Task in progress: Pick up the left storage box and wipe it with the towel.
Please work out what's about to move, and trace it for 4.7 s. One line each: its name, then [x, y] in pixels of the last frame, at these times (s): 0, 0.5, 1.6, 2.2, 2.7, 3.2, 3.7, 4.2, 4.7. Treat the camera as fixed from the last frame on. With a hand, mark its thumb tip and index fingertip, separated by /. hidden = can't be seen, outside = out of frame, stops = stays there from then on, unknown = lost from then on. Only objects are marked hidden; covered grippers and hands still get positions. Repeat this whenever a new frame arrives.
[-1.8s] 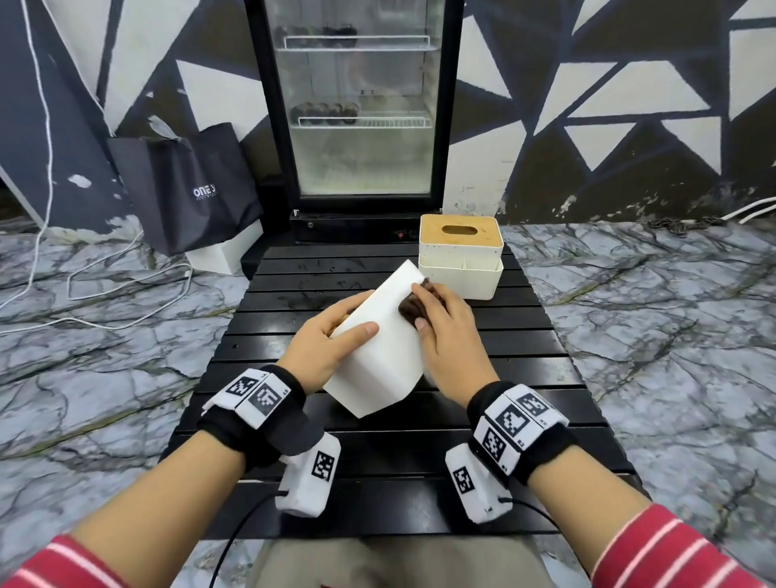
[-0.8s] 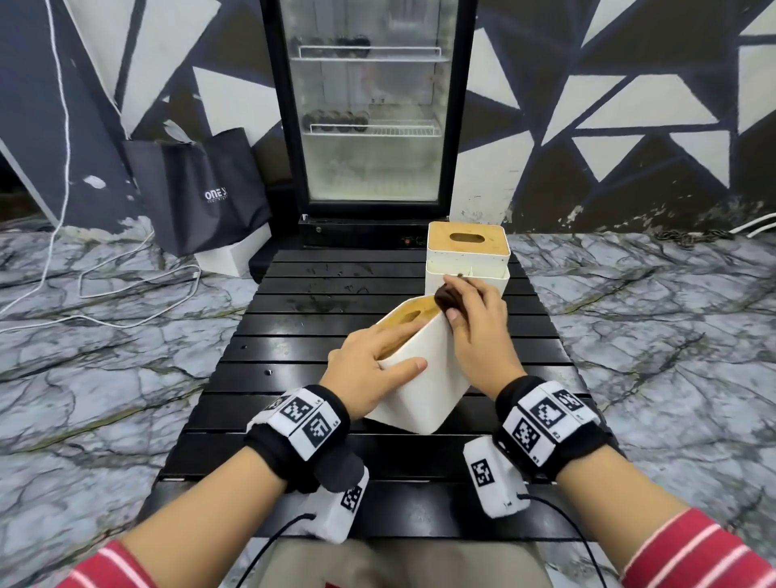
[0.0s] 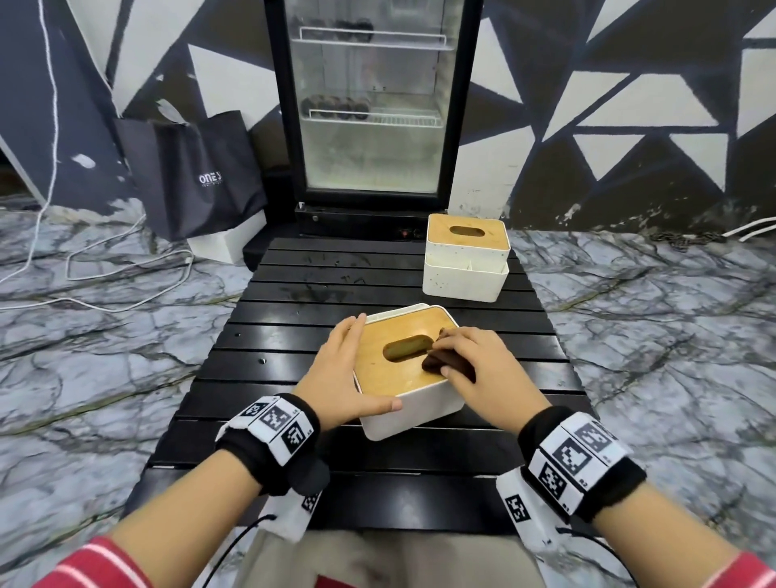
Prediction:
white storage box with wooden lid: [406, 370] [411, 364] [406, 371] [414, 377] [415, 383] [403, 365] [373, 366] [357, 370] [339, 347]
dark brown towel: [446, 359] [376, 358] [502, 354] [499, 415] [507, 414] [526, 422] stops
left hand: [406, 409]/[365, 311] [395, 407]/[360, 319] [389, 404]/[354, 319] [397, 411]/[363, 323] [396, 424]/[362, 327] [358, 367]/[356, 328] [349, 383]/[354, 349] [332, 404]/[329, 356] [294, 381]/[305, 332]
right hand: [441, 367]/[429, 343] [369, 358]/[359, 339] [494, 362]/[485, 342] [495, 434]/[493, 412] [483, 418]/[478, 393] [380, 399]/[398, 380] [389, 387]/[378, 369] [372, 408]/[374, 359] [363, 381]/[364, 333]

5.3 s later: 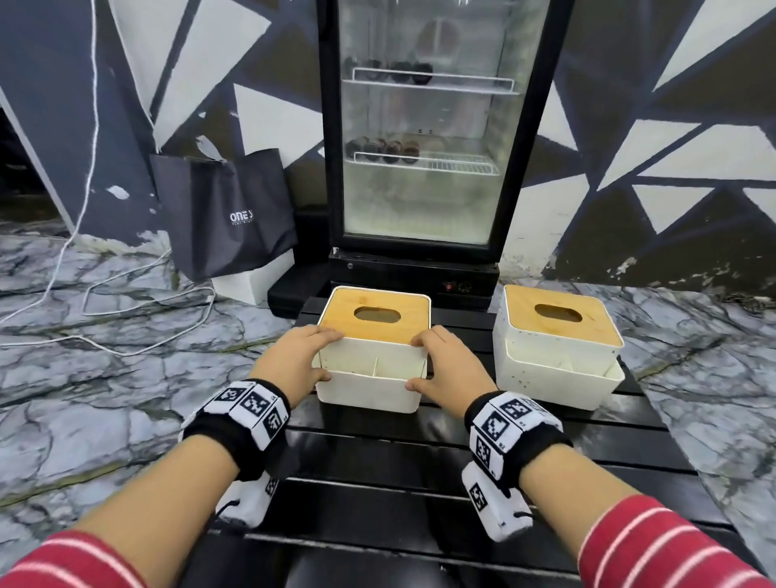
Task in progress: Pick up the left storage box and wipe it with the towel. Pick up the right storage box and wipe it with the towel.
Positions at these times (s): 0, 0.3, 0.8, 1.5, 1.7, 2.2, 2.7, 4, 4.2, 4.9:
white storage box with wooden lid: [372, 348] [368, 328] stops
speckled white storage box with wooden lid: [558, 347] [558, 347] [558, 347] [558, 347] [538, 339] [543, 346] [541, 401] outside outside [588, 575]
left hand: [328, 369]/[341, 325] [329, 347]/[339, 305] [327, 351]/[336, 310] [465, 353]/[460, 299] [512, 364]/[511, 311] [508, 363]/[517, 326] [498, 427]/[508, 381] outside/[593, 553] outside/[642, 555] outside/[688, 514]
right hand: [403, 379]/[409, 340] [396, 356]/[401, 322] [396, 358]/[400, 325] [521, 356]/[530, 310] [569, 373]/[574, 327] [592, 376]/[582, 339] [609, 448]/[590, 405] outside outside outside

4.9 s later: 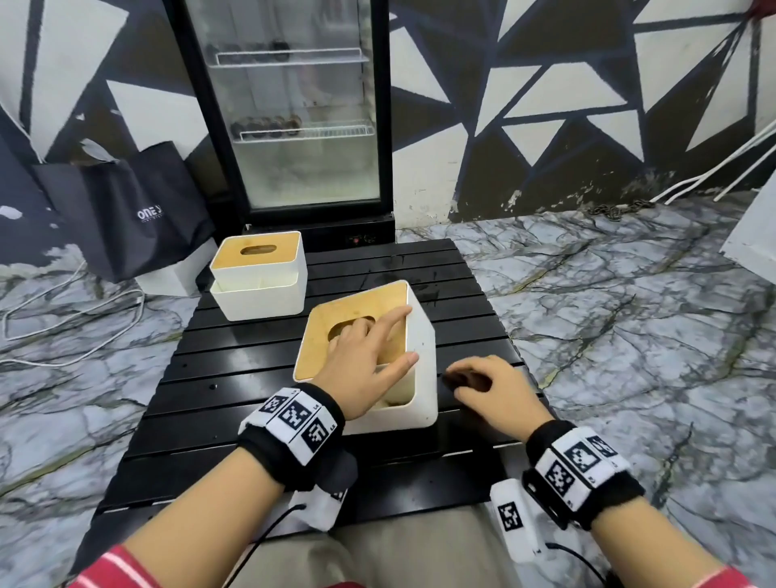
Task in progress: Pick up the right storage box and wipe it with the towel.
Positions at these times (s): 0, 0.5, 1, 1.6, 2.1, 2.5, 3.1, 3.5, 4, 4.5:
speckled white storage box with wooden lid: [370, 356] [372, 327] [361, 332] [360, 330] [361, 330] [360, 329] [359, 332] [361, 332] [364, 331] [367, 329]
dark brown towel: [470, 381] [454, 348] [428, 346] [408, 338] [407, 334] [411, 332] [423, 337] [422, 340] [423, 333] [407, 318]
left hand: [414, 354]/[413, 306] [406, 341]/[363, 270] [390, 340]/[342, 273] [384, 339]/[341, 263] [367, 317]/[345, 267] [367, 321]/[343, 264] [360, 319]/[332, 264] [363, 322]/[337, 264] [368, 327]/[343, 265] [388, 325]/[360, 256]
right hand: [456, 392]/[443, 371] [440, 352]/[432, 328] [423, 351]/[415, 323] [402, 344]/[391, 315] [401, 341]/[387, 313] [398, 338]/[386, 319] [410, 345]/[402, 318] [412, 351]/[407, 320] [417, 344]/[411, 312] [402, 323]/[394, 293]

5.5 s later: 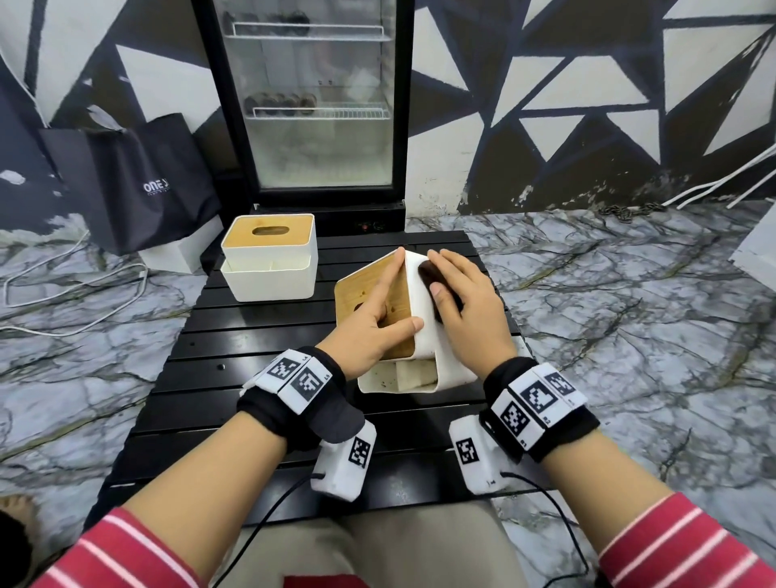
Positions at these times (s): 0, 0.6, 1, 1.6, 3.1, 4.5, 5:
speckled white storage box with wooden lid: [406, 321] [398, 321] [385, 317] [389, 321] [393, 326] [387, 321] [385, 324]
dark brown towel: [433, 276] [435, 278] [445, 318] [439, 337] [421, 302] [437, 300] [431, 332]
left hand: [427, 318]/[409, 244] [412, 314]/[387, 246] [400, 305]/[365, 240] [407, 311]/[371, 246] [419, 326]/[392, 254] [404, 318]/[374, 247] [398, 318]/[367, 250]
right hand: [440, 285]/[431, 253] [439, 288]/[434, 257] [452, 328]/[446, 295] [447, 350]/[441, 312] [427, 313]/[422, 275] [443, 310]/[432, 277] [439, 344]/[429, 307]

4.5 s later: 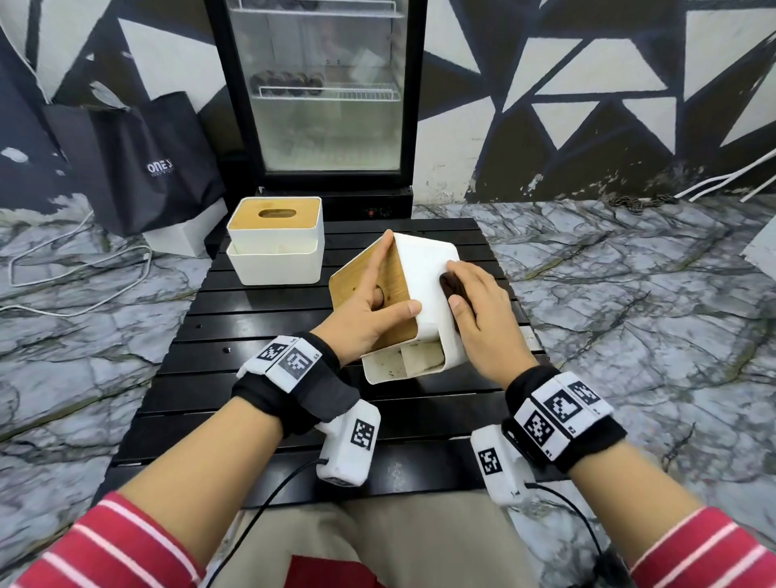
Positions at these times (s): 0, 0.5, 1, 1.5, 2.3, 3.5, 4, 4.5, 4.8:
speckled white storage box with wooden lid: [400, 306] [399, 309] [403, 310] [406, 311] [417, 328] [397, 316] [399, 320] [398, 309] [398, 306]
dark brown towel: [451, 286] [445, 318] [445, 311] [439, 301] [459, 267] [452, 315] [443, 334] [428, 348] [424, 341]
left hand: [418, 303]/[389, 230] [412, 303]/[381, 232] [424, 304]/[390, 233] [432, 312]/[402, 236] [426, 344]/[405, 242] [420, 334]/[383, 264] [421, 350]/[393, 277] [423, 370]/[397, 283] [424, 363]/[395, 265]
right hand: [458, 297]/[447, 262] [453, 331]/[444, 293] [450, 322]/[442, 283] [444, 310]/[438, 269] [462, 268]/[447, 242] [450, 313]/[437, 293] [451, 336]/[436, 303] [438, 358]/[419, 324] [431, 350]/[416, 315]

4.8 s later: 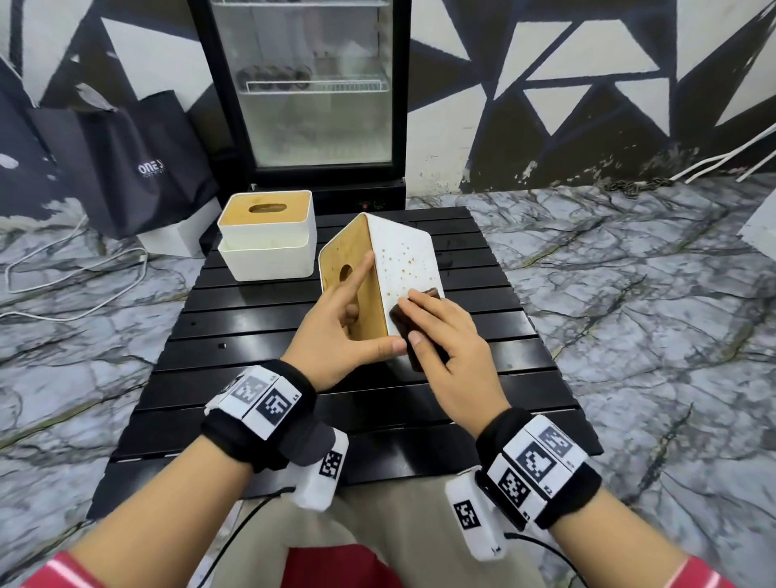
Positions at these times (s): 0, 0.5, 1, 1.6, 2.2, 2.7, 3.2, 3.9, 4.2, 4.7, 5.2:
speckled white storage box with wooden lid: [382, 289] [376, 280] [366, 280] [365, 279] [376, 280] [376, 277] [375, 282] [378, 274] [379, 278] [378, 277] [373, 276]
dark brown towel: [410, 323] [391, 295] [391, 300] [406, 294] [410, 302] [413, 280] [420, 253] [397, 229] [391, 252] [384, 261] [387, 234]
left hand: [410, 343]/[378, 248] [399, 331]/[367, 239] [388, 323]/[357, 234] [387, 321]/[355, 235] [378, 305]/[358, 232] [378, 306]/[358, 233] [381, 310]/[362, 234] [392, 300]/[372, 227] [391, 299]/[367, 232] [394, 298]/[367, 228] [392, 299]/[364, 226]
right hand: [416, 331]/[401, 297] [395, 300]/[381, 270] [397, 303]/[381, 274] [410, 295]/[396, 268] [416, 300]/[402, 274] [418, 275]/[407, 249] [425, 250]/[415, 223] [401, 234]/[389, 200] [395, 256]/[382, 221] [389, 267]/[374, 234] [392, 230]/[378, 202]

